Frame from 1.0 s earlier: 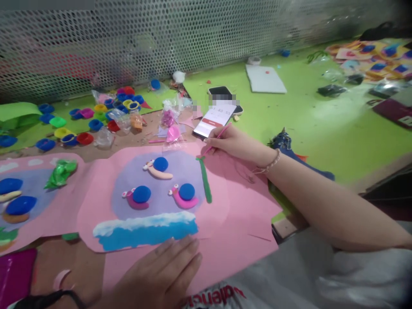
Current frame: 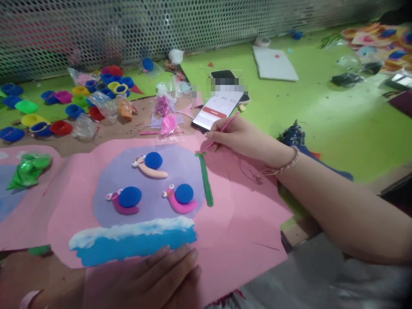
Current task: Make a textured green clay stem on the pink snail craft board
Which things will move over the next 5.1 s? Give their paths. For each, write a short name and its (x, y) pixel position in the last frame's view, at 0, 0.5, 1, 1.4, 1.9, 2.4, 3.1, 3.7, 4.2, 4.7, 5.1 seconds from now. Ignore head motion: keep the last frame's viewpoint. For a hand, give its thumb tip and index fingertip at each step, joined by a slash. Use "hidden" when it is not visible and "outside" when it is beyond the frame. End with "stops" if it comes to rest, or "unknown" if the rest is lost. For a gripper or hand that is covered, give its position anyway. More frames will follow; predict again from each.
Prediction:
right hand: (204, 135)/(213, 144) (204, 134)/(212, 144) (204, 137)/(213, 145) (203, 137)/(211, 147) (200, 144)/(208, 149) (201, 144)/(209, 150) (203, 143)/(210, 148) (203, 142)/(210, 147) (204, 138)/(212, 145) (204, 141)/(211, 148) (204, 142)/(212, 148)

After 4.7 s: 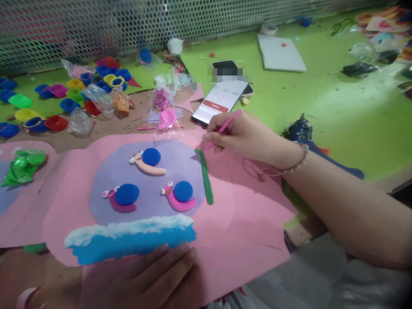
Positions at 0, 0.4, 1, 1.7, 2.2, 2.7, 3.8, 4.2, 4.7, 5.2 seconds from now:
pink plastic sculpting tool: (221, 130) (221, 130) (221, 130) (223, 126) (227, 120) (223, 128) stops
right hand: (204, 136)/(211, 143) (204, 137)/(212, 143) (209, 137)/(214, 143) (204, 136)/(214, 142) (205, 127)/(216, 138) (200, 137)/(211, 142) (203, 135)/(212, 142) stops

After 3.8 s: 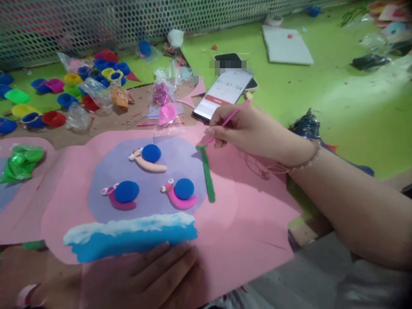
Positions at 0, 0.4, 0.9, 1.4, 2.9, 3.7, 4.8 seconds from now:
pink plastic sculpting tool: (225, 124) (224, 125) (225, 124) (226, 124) (225, 127) (227, 124) (237, 156)
right hand: (205, 131)/(214, 138) (206, 133)/(214, 140) (206, 132)/(214, 139) (207, 133)/(216, 139) (207, 135)/(217, 140) (208, 131)/(216, 139) (230, 148)/(216, 155)

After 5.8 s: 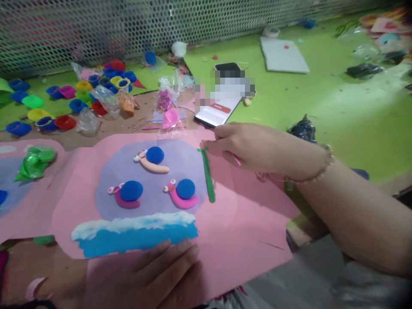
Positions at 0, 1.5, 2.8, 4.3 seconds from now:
pink plastic sculpting tool: (236, 158) (233, 166) (232, 145) (237, 181)
clear bag of dark green clay: (44, 239) (44, 239) (44, 239) (35, 248)
left hand: (182, 281)/(201, 267) (171, 301)/(202, 269) outside/(200, 262) (14, 279)/(39, 247)
right hand: (222, 150)/(213, 158) (211, 160)/(210, 161) (236, 142)/(231, 154) (222, 151)/(222, 163)

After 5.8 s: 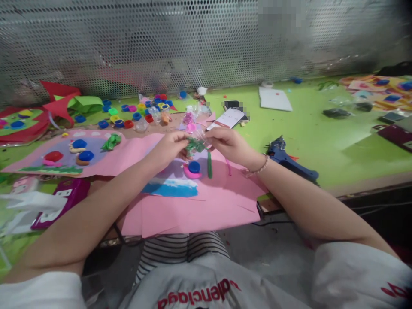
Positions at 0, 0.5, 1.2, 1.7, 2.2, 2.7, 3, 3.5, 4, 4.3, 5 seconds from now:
clear bag of dark green clay: (196, 143) (194, 140) (193, 139) (193, 137) (193, 139) (192, 139) (192, 141) (189, 140) (193, 136) (192, 135) (200, 133)
left hand: (190, 144)/(195, 142) (202, 146)/(199, 138) (200, 143)/(202, 139) (197, 142)/(192, 135) (197, 146)/(192, 137) (197, 149)/(191, 138) (198, 146)/(188, 139) (193, 148)/(191, 135) (190, 138)/(190, 133) (196, 145)/(192, 133) (192, 141)/(189, 135)
right hand: (210, 140)/(201, 142) (205, 149)/(198, 145) (205, 145)/(209, 151) (203, 146)/(205, 148) (204, 150)/(201, 149) (202, 149)/(203, 149) (202, 150)/(204, 151) (206, 141)/(206, 138) (212, 143)/(203, 139) (203, 142)/(202, 145) (211, 133)/(215, 142)

